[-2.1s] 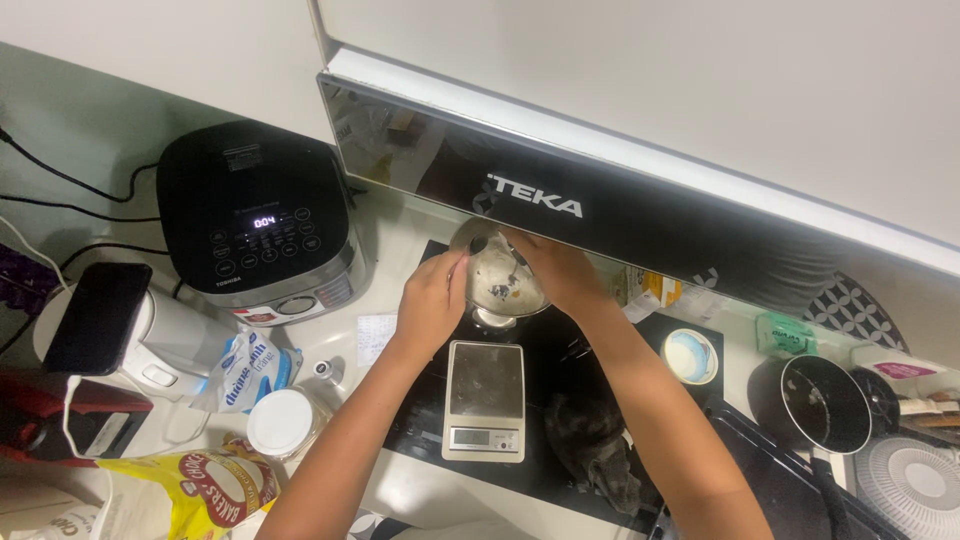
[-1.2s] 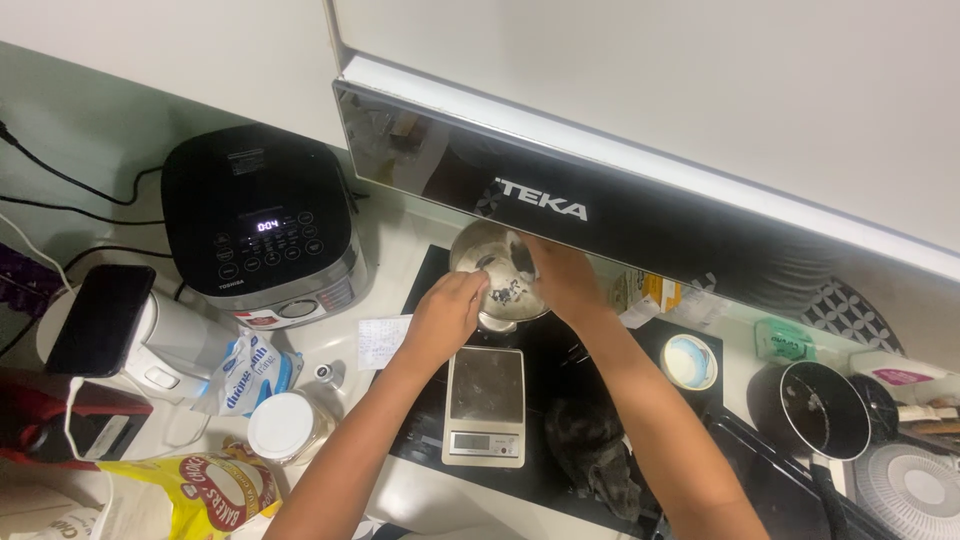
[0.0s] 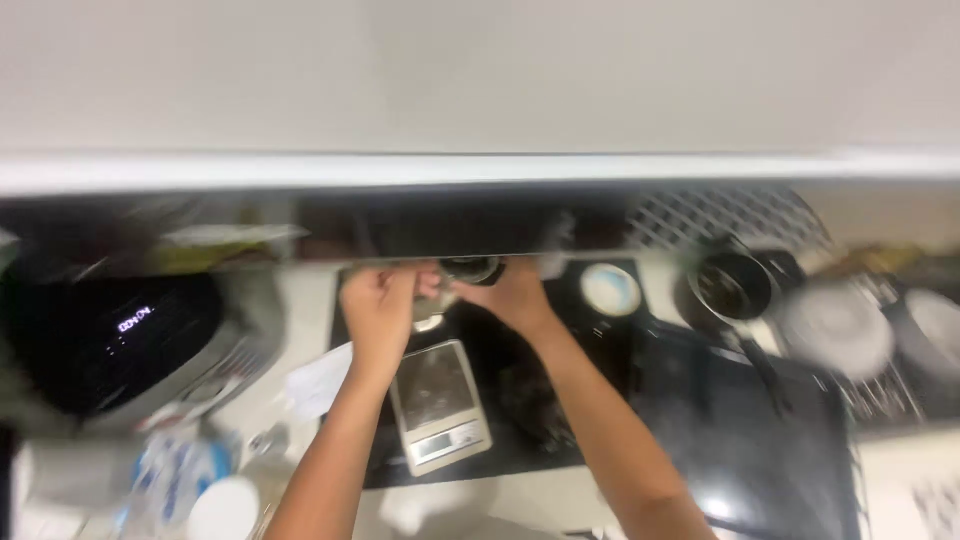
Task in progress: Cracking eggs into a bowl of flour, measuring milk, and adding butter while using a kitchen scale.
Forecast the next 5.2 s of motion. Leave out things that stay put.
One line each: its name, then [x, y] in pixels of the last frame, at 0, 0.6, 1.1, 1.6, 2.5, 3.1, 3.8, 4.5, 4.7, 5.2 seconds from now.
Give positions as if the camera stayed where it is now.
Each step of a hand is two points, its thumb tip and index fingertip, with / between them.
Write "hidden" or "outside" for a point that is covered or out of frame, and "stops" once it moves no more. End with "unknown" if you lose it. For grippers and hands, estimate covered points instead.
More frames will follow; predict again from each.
small metal cup: [471, 270] [929, 346] outside outside outside hidden hidden hidden hidden hidden
dark grey cloth: [537, 405] [537, 405] [537, 405] [537, 405] [582, 343] [596, 327] [582, 316] [611, 336] [602, 336] [674, 347]
white and blue round tub: [610, 289] [610, 289] [610, 289] [610, 289] [610, 289] [620, 271] [704, 276] [736, 293] [727, 298] [677, 285]
left hand: [415, 258]/[430, 259] [947, 365]/[929, 349] [959, 482]/[948, 465] [810, 485]/[801, 479] [622, 359]/[614, 326] [620, 358]/[614, 332] [602, 310]/[584, 285] [631, 291]/[624, 283] [618, 284]/[612, 278] [611, 281]/[627, 282]
right hand: [455, 288]/[485, 249] [901, 358]/outside [956, 399]/outside [870, 394]/[861, 370] [906, 431]/[912, 417] [618, 297]/[638, 249] [687, 295]/[726, 234] [728, 297]/[737, 258] [714, 300]/[723, 274] [665, 317]/[676, 254]

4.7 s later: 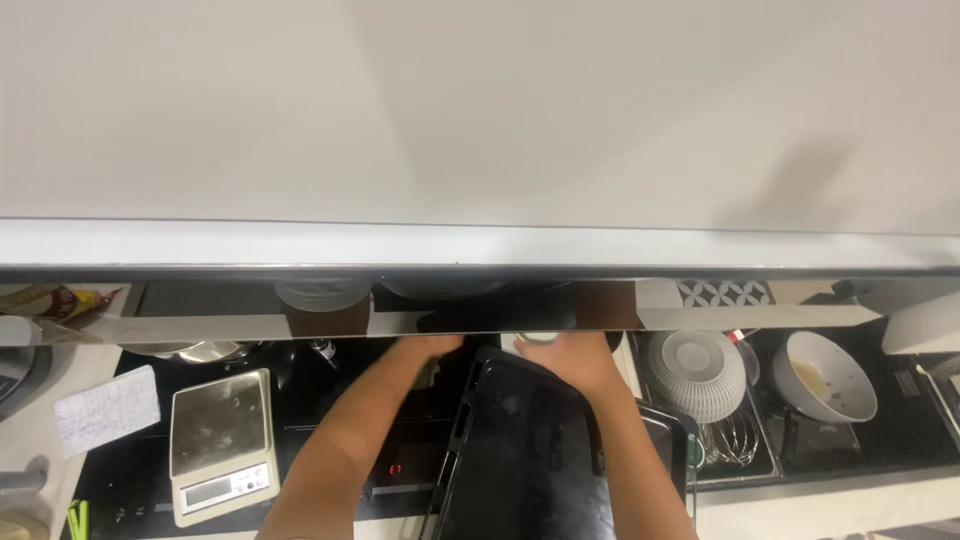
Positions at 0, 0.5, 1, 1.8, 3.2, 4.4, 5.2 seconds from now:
steel mixing bowl with flour: [198, 351] [198, 351] [198, 351] [198, 351] [127, 388] [112, 421] [112, 421]
dark grey cloth: [427, 370] [458, 391] [400, 463] [338, 480] stops
white and blue round tub: [535, 337] [463, 322] [418, 340] [431, 320] stops
left hand: [464, 312]/[465, 304] [426, 312]/[446, 314] [400, 381]/[404, 383] [267, 530]/[230, 491] [80, 464]/[104, 434] unknown
right hand: [515, 340]/[540, 310] [452, 358]/[467, 289] [410, 373]/[417, 307] [412, 343]/[439, 296] [250, 535]/[245, 509] outside unknown

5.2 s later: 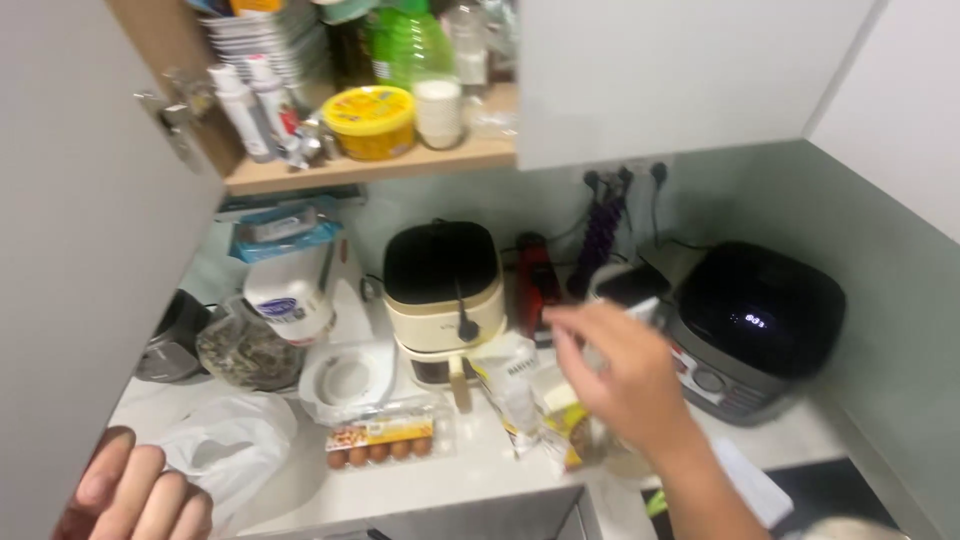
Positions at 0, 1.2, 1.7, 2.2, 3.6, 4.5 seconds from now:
yellow butter tub: [370, 126] [367, 79] outside outside outside outside
yellow butter tub lid: [367, 106] [366, 58] outside outside outside outside
left hand: [82, 469]/[100, 494] [388, 115]/[378, 110] outside outside outside outside
right hand: [559, 336]/[551, 316] [561, 408]/[578, 370] outside outside outside outside

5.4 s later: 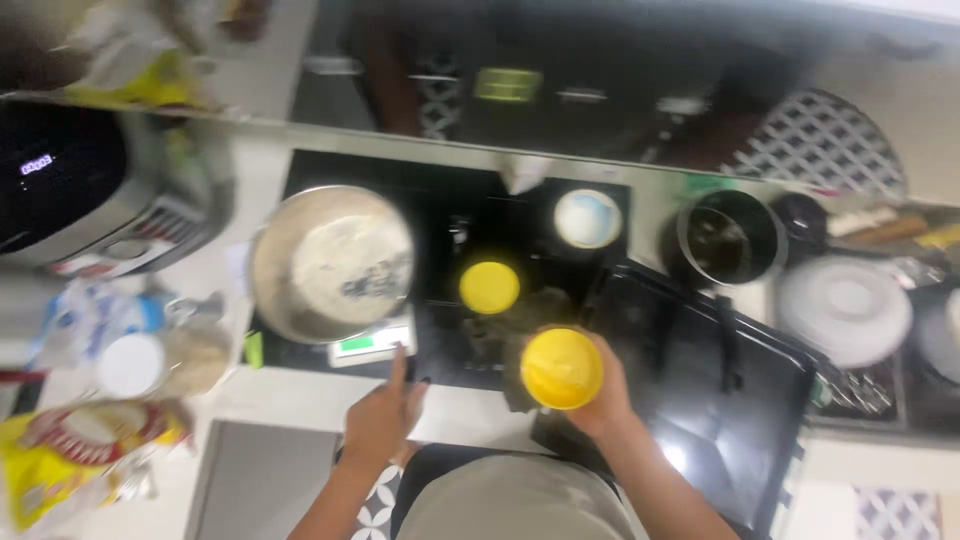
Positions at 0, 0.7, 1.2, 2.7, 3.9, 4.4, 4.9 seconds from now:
yellow butter tub: [562, 368] [633, 413] [778, 457] outside [433, 318] [410, 306] [365, 304]
metal spoon: hidden hidden hidden [804, 494] [329, 391] [285, 343] [257, 340]
left hand: [428, 389]/[398, 343] [648, 454]/[629, 374] [807, 492]/[759, 424] outside [325, 440]/[319, 404] [266, 393]/[267, 361] [244, 390]/[219, 356]
right hand: [584, 334]/[548, 332] [700, 406]/[698, 399] outside [861, 466]/[810, 472] [482, 276]/[412, 290] [452, 284]/[409, 270] [409, 276]/[373, 252]

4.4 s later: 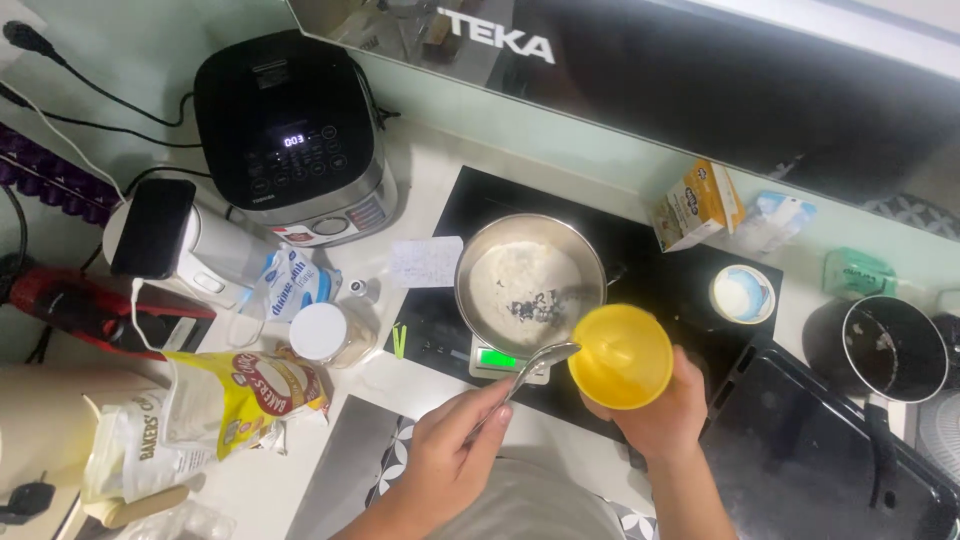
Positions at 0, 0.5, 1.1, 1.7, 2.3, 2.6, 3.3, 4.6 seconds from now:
yellow butter tub: [621, 357] [600, 349] [590, 350] [582, 361] [588, 357] [675, 319] [684, 346] [609, 359]
metal spoon: [528, 369] [535, 365] [567, 381] [582, 391] [573, 383] [530, 312] [520, 295] [585, 379]
left hand: [505, 412]/[508, 381] [508, 408]/[508, 374] [520, 423]/[537, 385] [537, 443]/[565, 393] [548, 404]/[558, 399] [510, 355]/[515, 332] [490, 346]/[507, 301] [535, 415]/[566, 374]
right hand: [684, 348]/[619, 320] [669, 336]/[609, 300] [653, 331]/[597, 306] [636, 335]/[577, 316] [636, 332]/[585, 308] [740, 313]/[690, 289] [755, 347]/[704, 314] [664, 328]/[600, 335]

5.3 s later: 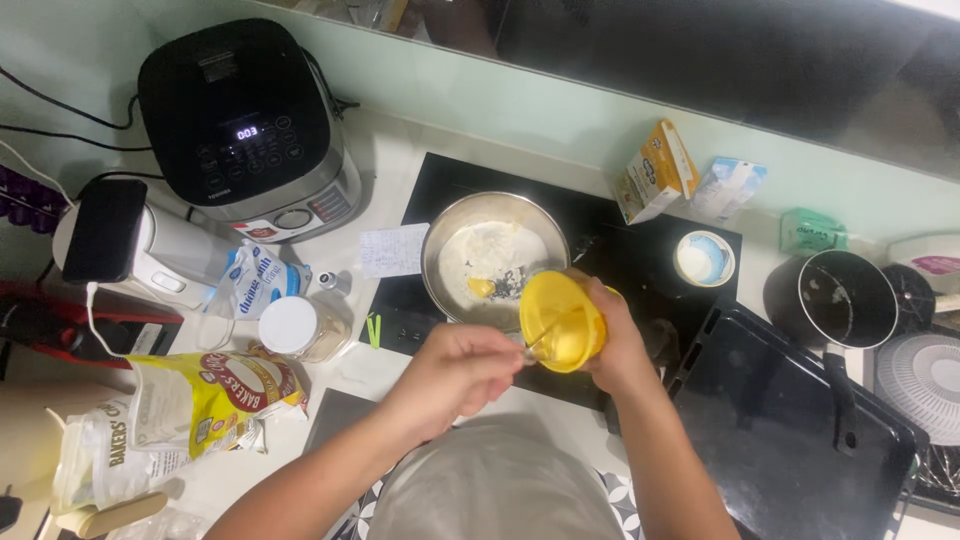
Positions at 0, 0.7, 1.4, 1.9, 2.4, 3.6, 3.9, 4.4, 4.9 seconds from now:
yellow butter tub: [561, 321] [633, 296] [627, 299] [529, 400] [500, 380] [582, 330] [597, 306] [576, 301] [560, 318]
metal spoon: [537, 343] [480, 283] [461, 272] [470, 281] [454, 286] [472, 261] [472, 250] [501, 297] [530, 328]
left hand: [508, 360]/[517, 361] [460, 327]/[467, 289] [446, 290]/[449, 289] [444, 304]/[460, 297] [426, 310]/[441, 305] [454, 286]/[461, 274] [445, 278]/[453, 263] [446, 344]/[470, 300] [471, 407]/[508, 335]
right hand: [604, 280]/[562, 283] [696, 280]/[634, 278] [688, 285]/[629, 271] [547, 367]/[506, 297] [492, 355]/[476, 285] [607, 294]/[561, 273] [646, 272]/[582, 263] [630, 265]/[553, 256] [590, 279]/[544, 252]

